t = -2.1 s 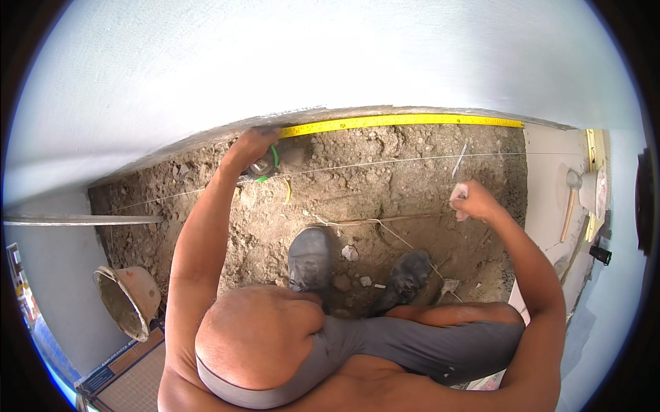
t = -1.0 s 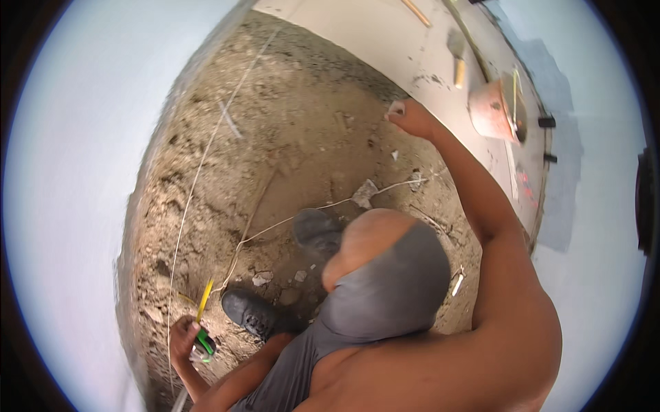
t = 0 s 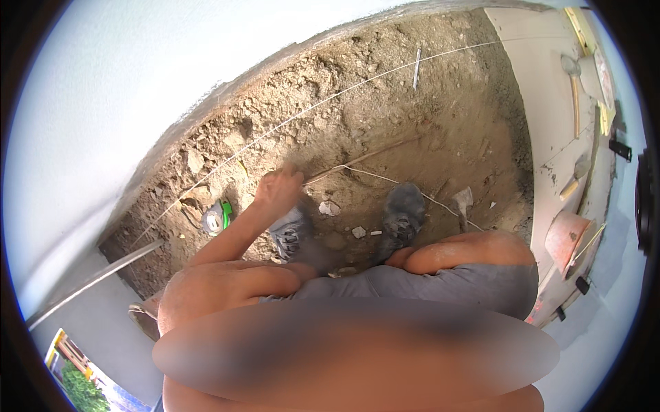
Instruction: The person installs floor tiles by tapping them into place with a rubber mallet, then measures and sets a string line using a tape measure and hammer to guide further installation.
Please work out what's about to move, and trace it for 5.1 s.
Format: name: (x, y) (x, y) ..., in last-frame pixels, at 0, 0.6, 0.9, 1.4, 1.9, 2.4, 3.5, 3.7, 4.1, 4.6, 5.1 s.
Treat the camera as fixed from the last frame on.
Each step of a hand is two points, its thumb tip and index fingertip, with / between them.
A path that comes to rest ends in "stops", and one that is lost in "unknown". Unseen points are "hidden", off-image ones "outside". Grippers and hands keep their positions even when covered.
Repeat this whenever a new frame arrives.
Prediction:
rusty hatchet: (463, 207) (492, 109) (637, 191) (541, 129) (578, 101) (598, 112) (612, 140) (613, 141) (599, 141) (583, 144) outside
thin metal stake: (361, 159) (360, 157) (350, 138) (309, 139) (290, 126) (266, 118) (189, 137) (163, 140) (173, 105) (208, 75) (227, 75)
white string tied to stake: (384, 178) (387, 178) (384, 165) (360, 158) (348, 144) (341, 147) (290, 177) (279, 178) (291, 175) (303, 167) (310, 164)
left hand: (298, 189)/(294, 183) (297, 186)/(296, 183) (285, 155)/(285, 149) (260, 146)/(258, 134) (257, 131)/(252, 123) (227, 119)/(226, 118) (154, 137)/(150, 121) (144, 142)/(135, 122) (142, 114)/(131, 83) (169, 85)/(168, 55) (203, 78)/(203, 65)
right hand: (461, 258)/(469, 261) (505, 162)/(512, 167) (583, 250)/(572, 239) (529, 276)/(506, 263) (546, 271)/(515, 255) (554, 276)/(523, 261) (561, 284)/(529, 268) (558, 285)/(525, 271) (544, 285)/(512, 278) (552, 300)/(509, 269) (457, 89)/(425, 64)

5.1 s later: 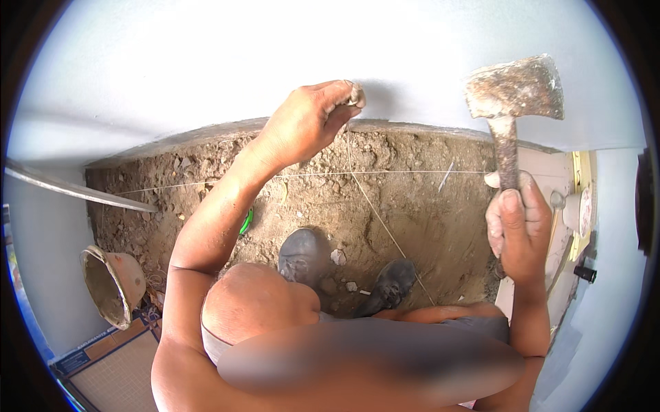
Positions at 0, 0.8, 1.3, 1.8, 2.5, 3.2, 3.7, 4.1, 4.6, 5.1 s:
rusty hatchet: (505, 132) (520, 91) (636, 176) (523, 84) (584, 83) (399, 95) (389, 102) (433, 72) (383, 94) (417, 80)
thin metal stake: (349, 115) (352, 114) (363, 103) (356, 111) (352, 103) (347, 109) (345, 109) (348, 110) (349, 108) (347, 114)
white string tied to stake: (374, 210) (378, 208) (373, 206) (370, 210) (371, 203) (366, 194) stops
left hand: (355, 110)/(361, 102) (351, 112)/(354, 105) (361, 112)/(364, 99) (351, 117)/(353, 110) (352, 112)/(350, 103) (348, 115)/(343, 110) (347, 115)/(335, 112) stops
right hand: (511, 192)/(496, 179) (473, 173)/(482, 147) (563, 184)/(523, 160) (521, 157)/(499, 167) (506, 141)/(486, 150) (429, 137)/(434, 148) (417, 144)/(430, 153) (458, 132)/(445, 138) (412, 141)/(422, 149) (435, 135)/(429, 141)

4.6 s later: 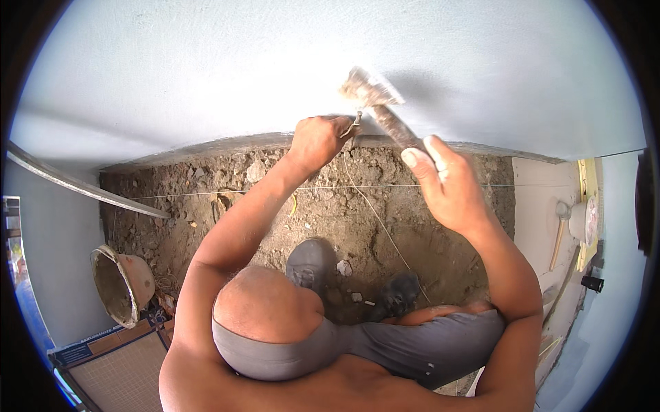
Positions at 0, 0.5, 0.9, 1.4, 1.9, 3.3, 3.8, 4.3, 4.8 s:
rusty hatchet: (384, 113) (414, 99) (394, 117) (396, 113) (411, 108) (380, 144) (385, 124) (395, 159) (414, 194)
thin metal stake: (356, 126) (354, 131) (357, 130) (353, 129) (353, 131) (347, 141) (351, 133) stops
left hand: (356, 132)/(344, 130) (352, 134)/(342, 132) (358, 131)/(348, 130) (355, 132)/(345, 131) (343, 143)/(334, 139) (347, 146)/(331, 158) (352, 148)/(337, 159) (351, 145)/(335, 156) (345, 160)/(328, 163)
right hand: (410, 156)/(421, 164) (430, 150)/(427, 156) (420, 152)/(424, 159) (419, 155)/(420, 169) (431, 152)/(426, 167) (404, 169)/(411, 177) (407, 156)/(413, 167) (408, 181)/(416, 197) (417, 208)/(422, 226)

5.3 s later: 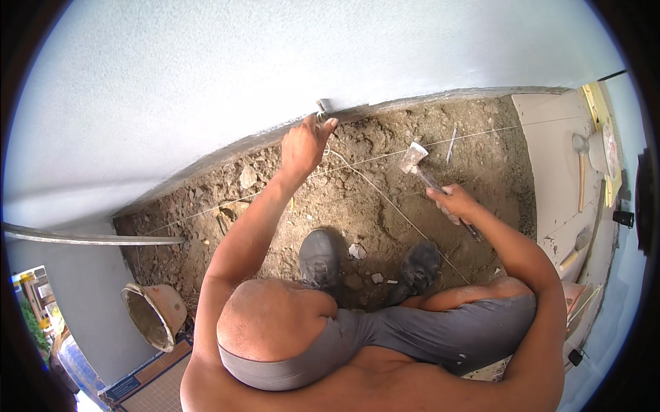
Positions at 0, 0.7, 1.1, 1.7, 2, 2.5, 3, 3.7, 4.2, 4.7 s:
rusty hatchet: (423, 175) (414, 166) (341, 104) (350, 107) (367, 100) (344, 113) (353, 114) (384, 73) (389, 101) (353, 119)
left hand: (332, 121)/(317, 134) (328, 121)/(319, 136) (328, 120)/(320, 129) (333, 125)/(326, 140) (328, 122)/(321, 128) (332, 124)/(326, 128) (329, 122)/(323, 130) (320, 130)/(313, 140) stops
right hand: (429, 190)/(443, 204) (429, 181)/(437, 180) (377, 134)/(387, 137) (384, 128)/(402, 131) (369, 128)/(387, 128) (380, 130)/(390, 127) (381, 139)/(399, 146) (382, 116)/(391, 124) (377, 127)/(386, 128) (372, 138)/(387, 139)

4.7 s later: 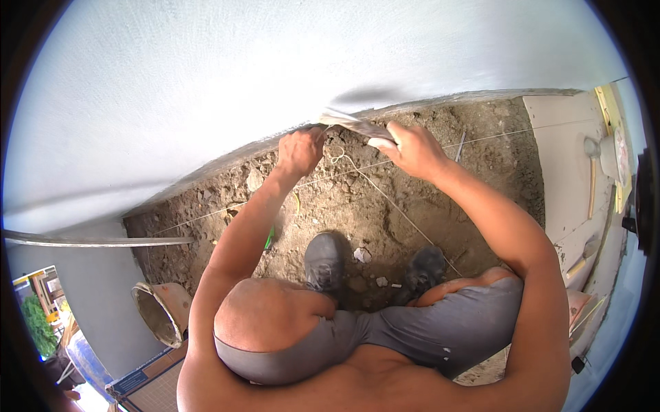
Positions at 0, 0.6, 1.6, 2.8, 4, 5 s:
rusty hatchet: (356, 125) (353, 117) (388, 142) (370, 147) (359, 144) (473, 211)
white string tied to stake: (382, 194) (375, 187) (373, 183) (353, 165) (351, 163) (391, 202)
left hand: (320, 136)/(315, 142) (323, 137)/(319, 138) (333, 138)/(326, 145) (320, 143)/(313, 150) (329, 150)/(326, 156) (336, 167)/(332, 169)
right hand: (376, 144)/(391, 144) (383, 138)/(392, 141) (390, 155)/(385, 178) (364, 175)/(366, 188) (359, 175)/(370, 169) (485, 231)/(494, 234)

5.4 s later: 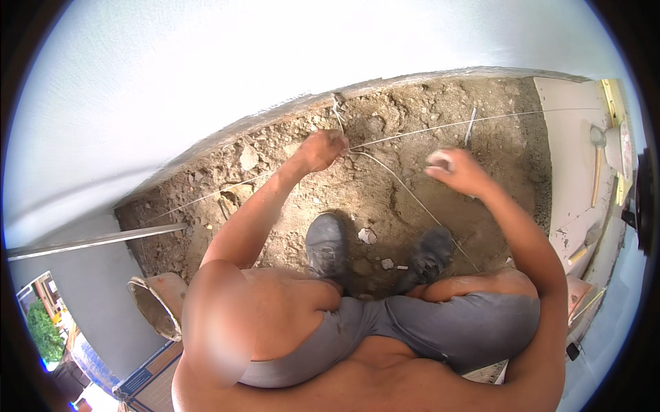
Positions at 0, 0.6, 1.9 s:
white string tied to stake: (397, 178) (362, 160) (441, 149)
left hand: (345, 138)/(344, 149) (358, 144)/(356, 151) (321, 105)/(321, 107)
right hand: (429, 174)/(431, 161) (369, 169)/(364, 165) (551, 215)/(551, 219)

